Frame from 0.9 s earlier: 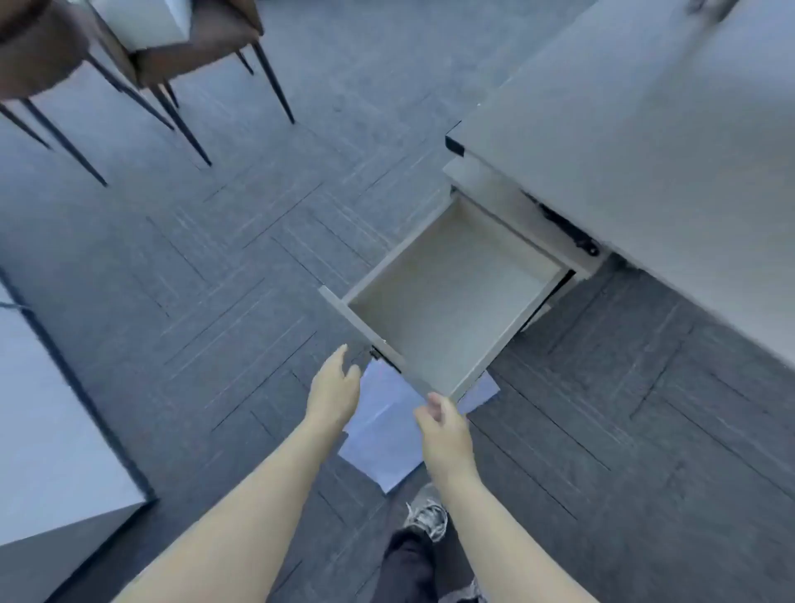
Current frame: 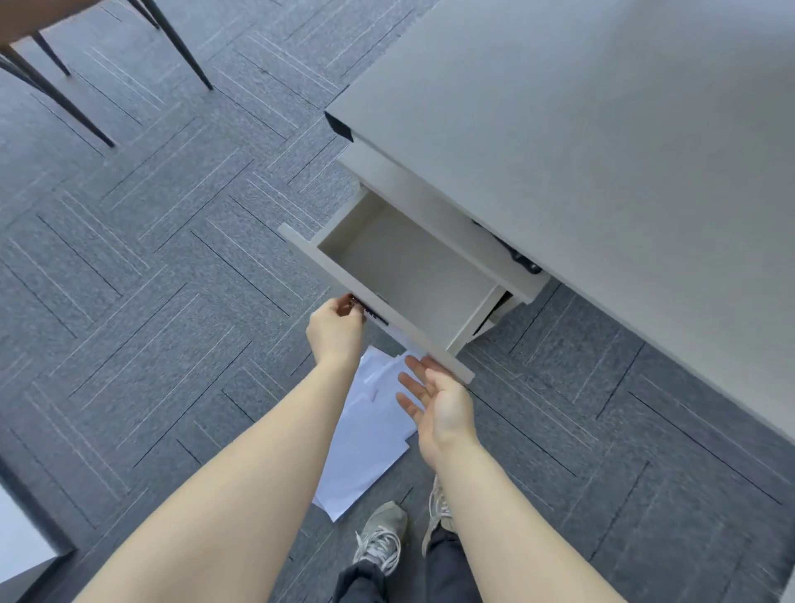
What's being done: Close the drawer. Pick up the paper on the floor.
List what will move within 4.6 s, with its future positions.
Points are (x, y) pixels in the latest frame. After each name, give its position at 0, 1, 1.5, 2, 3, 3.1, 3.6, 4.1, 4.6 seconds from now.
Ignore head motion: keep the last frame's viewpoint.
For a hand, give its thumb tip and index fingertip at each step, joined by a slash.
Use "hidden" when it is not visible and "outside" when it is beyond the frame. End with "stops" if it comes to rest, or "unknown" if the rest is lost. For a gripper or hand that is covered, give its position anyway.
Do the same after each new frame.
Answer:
light grey drawer: (404, 280) (426, 252) (434, 253) (434, 253) (434, 253) (434, 253) (434, 253) (434, 253) hidden
stack of white paper sheets: (366, 429) (366, 429) (366, 429) (366, 429) (370, 407) (372, 397) (372, 402) (347, 393) (412, 97)
left hand: (358, 305)/(360, 298) (414, 241)/(407, 244) (409, 261)/(389, 255) (260, 408)/(255, 430) (323, 407)/(312, 409) (328, 392)/(319, 390) (340, 403)/(338, 392) (285, 417)/(290, 401) (69, 145)/(44, 127)
right hand: (426, 373)/(418, 360) (482, 303)/(480, 286) (464, 310)/(464, 295) (360, 431)/(363, 420) (370, 439)/(376, 440) (384, 431)/(402, 436) (381, 435)/(381, 439) (330, 429)/(343, 426) (255, 227)/(297, 232)

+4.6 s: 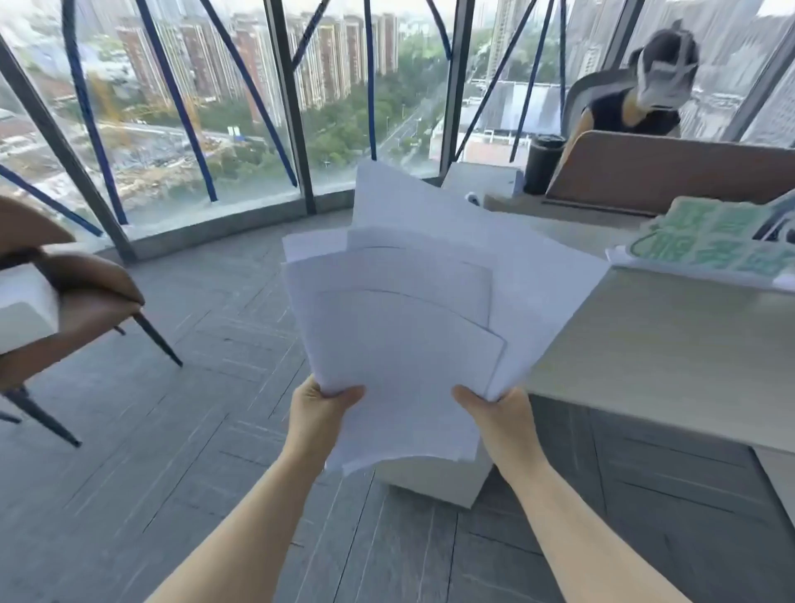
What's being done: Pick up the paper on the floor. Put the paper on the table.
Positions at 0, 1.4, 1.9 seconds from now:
stack of white paper sheets: (416, 333) (458, 286) (449, 297)
left hand: (366, 393)/(356, 389) (436, 249)/(433, 253) (420, 263)/(416, 264)
right hand: (455, 393)/(457, 394) (488, 255)/(483, 255) (475, 268)/(480, 270)

